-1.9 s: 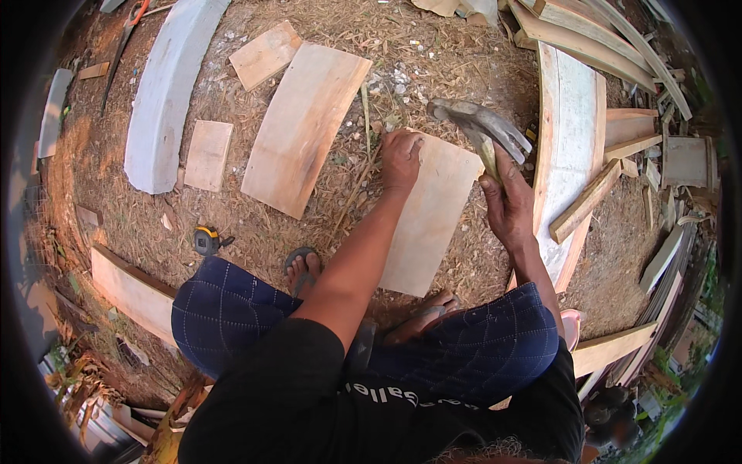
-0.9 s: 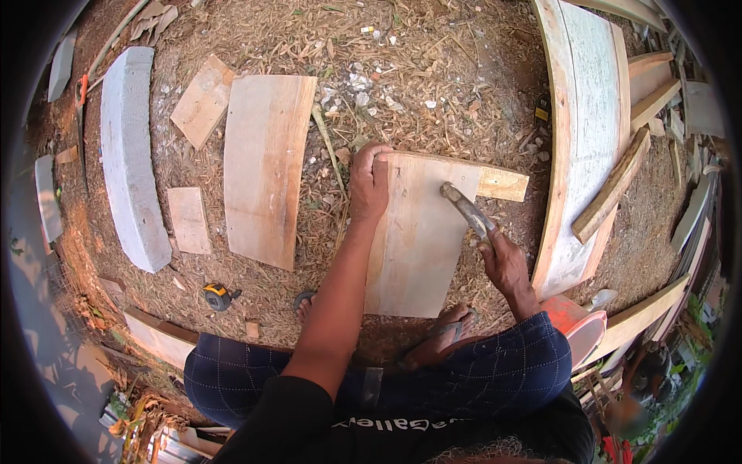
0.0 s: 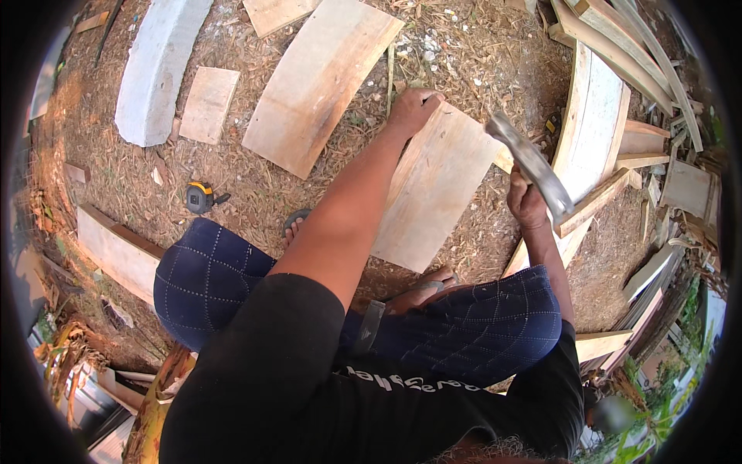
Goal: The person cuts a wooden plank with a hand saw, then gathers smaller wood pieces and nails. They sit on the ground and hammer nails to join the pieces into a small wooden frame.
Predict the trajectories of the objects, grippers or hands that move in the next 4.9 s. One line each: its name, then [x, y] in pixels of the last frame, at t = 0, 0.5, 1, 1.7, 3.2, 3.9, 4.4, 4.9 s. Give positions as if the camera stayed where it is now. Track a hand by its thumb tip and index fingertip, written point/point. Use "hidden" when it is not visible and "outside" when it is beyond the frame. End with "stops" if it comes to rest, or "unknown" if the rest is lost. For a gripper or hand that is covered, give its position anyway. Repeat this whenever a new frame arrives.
claw hammer with yellow handle: [524, 168] [507, 151] [470, 139] [634, 244] [480, 131] [471, 195] [463, 234] [463, 234]
pale plywood panel with nailed batten: [434, 186] [439, 189] [431, 193] [428, 189] [430, 195] [454, 215] stops
left hand: [440, 100]/[439, 99] [436, 98]/[434, 97] [430, 96]/[430, 95] [427, 97]/[426, 98] [432, 95]/[434, 95] [376, 11]/[379, 4] [233, 33]/[241, 29] [285, 21]/[288, 10]
right hand: [507, 171]/[512, 158] [499, 172]/[505, 165] [482, 161]/[490, 155] [582, 223]/[579, 186] [483, 172]/[492, 172] [487, 286]/[491, 281] [514, 309]/[510, 308] [512, 298]/[510, 296]

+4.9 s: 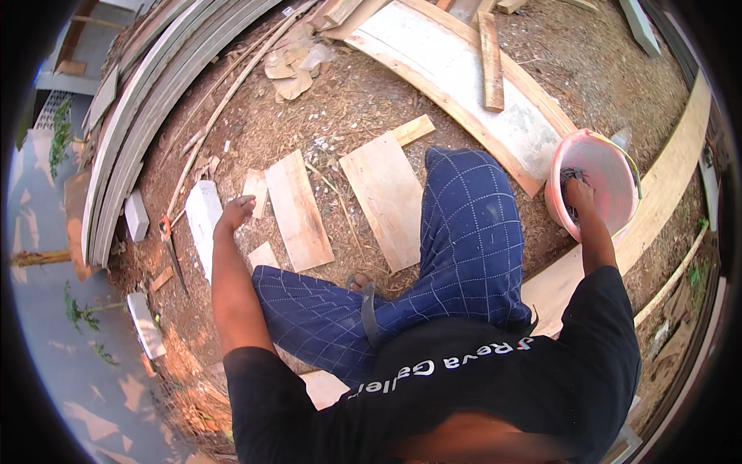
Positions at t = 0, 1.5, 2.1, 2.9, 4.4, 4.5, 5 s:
claw hammer with yellow handle: [480, 198] [480, 198] [465, 186] [432, 151] [467, 188] [457, 177] [416, 124]
small metal nails: hidden [427, 154] [383, 165] [385, 152] stops
left hand: [257, 203]/[257, 198] [429, 156]/[434, 155] [384, 170]/[382, 169] [381, 156]/[378, 152] [379, 149]/[371, 141] [378, 153]/[373, 146] [380, 151]/[376, 150]
right hand: [572, 190]/[573, 191] [433, 155]/[437, 157] [448, 179]/[447, 182] [427, 161]/[427, 155] [458, 198]/[459, 187] [448, 186]/[448, 175] [400, 143]/[398, 126]

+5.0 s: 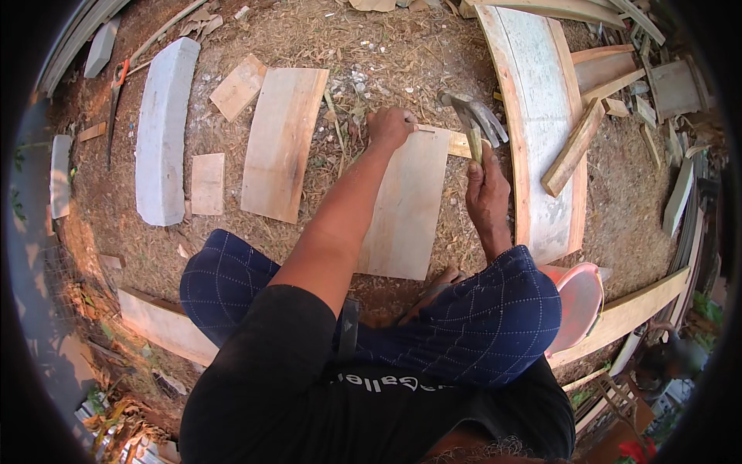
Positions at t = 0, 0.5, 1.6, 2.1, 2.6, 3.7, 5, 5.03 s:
claw hammer with yellow handle: [474, 135] [459, 139] [476, 216] [476, 172] [444, 142] [555, 150] [571, 156] [591, 203]
small metal nails: [422, 129] [424, 128] [401, 107] [410, 129] [412, 131] hidden hidden hidden
left hand: [417, 129]/[413, 124] [418, 128]/[416, 126] [402, 111]/[403, 107] [411, 128]/[410, 124] [414, 132]/[412, 127] [391, 132]/[387, 119] [383, 133]/[385, 124] [382, 132]/[384, 123]
right hand: [472, 164]/[481, 143] [464, 165]/[469, 147] [471, 234]/[467, 229] [470, 196]/[472, 181] [450, 168]/[455, 148] [514, 176]/[516, 142] [502, 184]/[495, 162] [529, 199]/[514, 170]

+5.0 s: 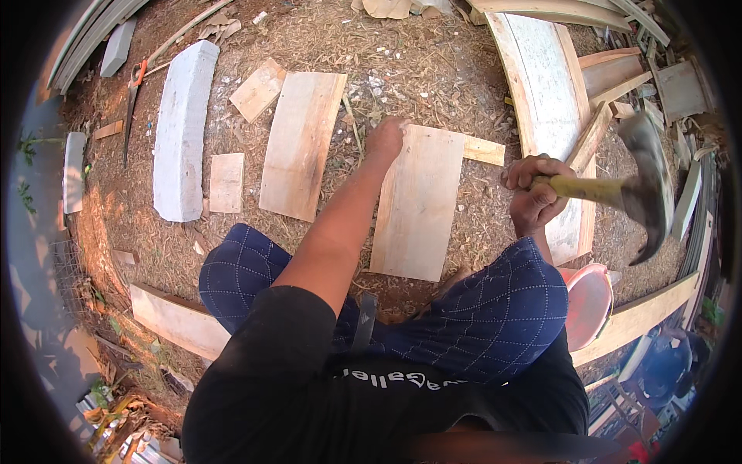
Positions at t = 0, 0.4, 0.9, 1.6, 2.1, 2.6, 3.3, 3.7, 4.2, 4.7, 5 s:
claw hammer with yellow handle: [597, 190] [585, 131] [592, 193] [494, 131] [485, 200] [503, 204] stops
pale plywood panel with nailed batten: [417, 202] [420, 198] [421, 198] [419, 194] [411, 195] [292, 59] [289, 42] stops
long wooden batten with nail holes: [589, 139] [589, 139] [589, 139] [589, 139] [589, 139] [589, 139] [611, 169] [592, 223] [597, 164] [576, 118] [576, 118]
left hand: [403, 131]/[405, 123] [408, 127]/[411, 118] [410, 127]/[407, 117] [410, 130]/[409, 118] [403, 136]/[388, 134] [222, 11]/[226, 11] [277, 177]/[263, 166] [276, 186]/[264, 169] [265, 152]/[252, 133] [424, 95]/[435, 69] [577, 133]/[583, 102]
right hand: [542, 192]/[528, 165] [549, 167]/[527, 153] [546, 195]/[522, 168] [489, 173]/[492, 171] [480, 236]/[483, 240] [473, 249]/[483, 243] [571, 179]/[568, 180] [558, 245]/[544, 223] [567, 204]/[557, 186] [576, 180]/[591, 181] [615, 187]/[620, 193]

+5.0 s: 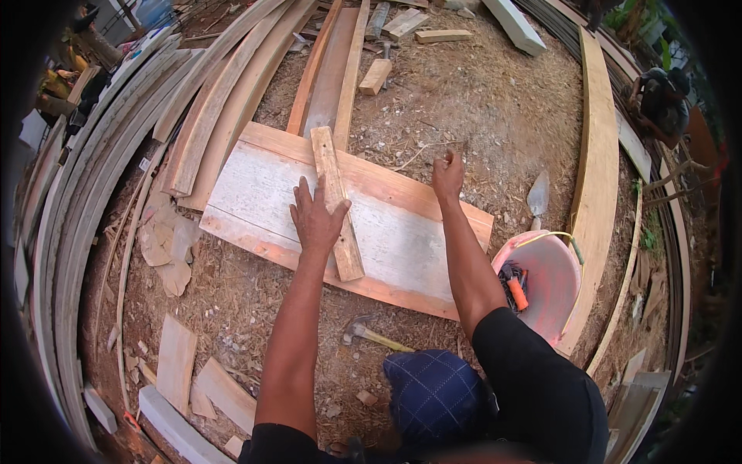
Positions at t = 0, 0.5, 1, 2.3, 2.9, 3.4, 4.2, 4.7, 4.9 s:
plywood panel with brown stripe: [227, 394] [227, 394] [227, 394] [227, 394] [227, 394] [227, 394] [227, 394] [247, 401] [251, 391]
short yellowish wooden batten: [444, 36] [444, 36] [444, 36] [462, 71] [421, 109] [324, 305] [311, 400] [352, 392] [355, 378]
left hand: [347, 207]/[319, 178] [353, 204]/[330, 181] [354, 222]/[334, 199] [353, 226]/[333, 200] [354, 197]/[333, 171] [299, 322]/[297, 269] [277, 397]/[272, 396] [269, 403]/[258, 405] [256, 402]/[243, 409]
right hand: [437, 159]/[449, 150] [457, 122]/[459, 120] [431, 59]/[437, 52] [483, 94]/[465, 95] [430, 158]/[432, 150] [403, 295]/[387, 297] [353, 379]/[354, 351] [391, 379]/[391, 365] [400, 370]/[398, 346]

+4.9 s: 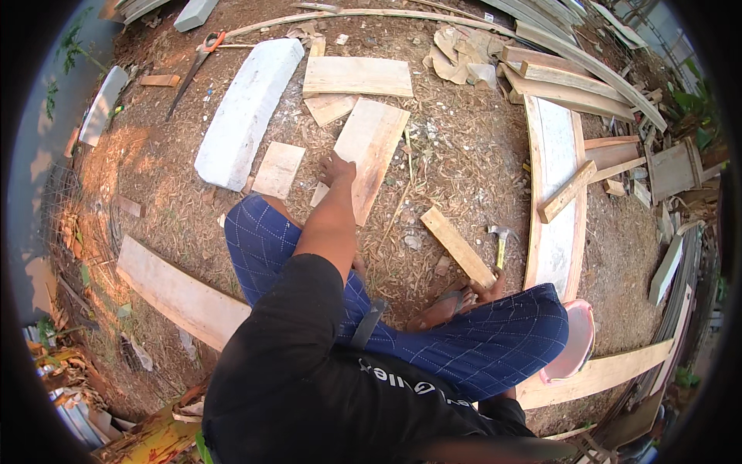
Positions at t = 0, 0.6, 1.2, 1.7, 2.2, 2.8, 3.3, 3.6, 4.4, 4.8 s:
plywood panel with brown stripe: [365, 157] [361, 149] [356, 149] [473, 225] [545, 258] [444, 229] [409, 234] stops
short yellowish wooden batten: [458, 247] [451, 230] [432, 202] [420, 196] [428, 190] [398, 179] [350, 167] stops
left hand: [351, 164]/[330, 153] [327, 137]/[324, 146] [321, 145]/[327, 152] [432, 206]/[425, 197] [421, 196]/[438, 177] [388, 185]/[396, 160] [394, 172]/[391, 169] stops
right hand: [476, 280]/[493, 269] [467, 266]/[482, 246] [464, 237]/[470, 232] [483, 240]/[486, 234] [538, 292]/[540, 288] [467, 239]/[461, 234] [425, 246]/[420, 242] [422, 245]/[427, 242] [420, 244]/[424, 236] [423, 243]/[425, 235]

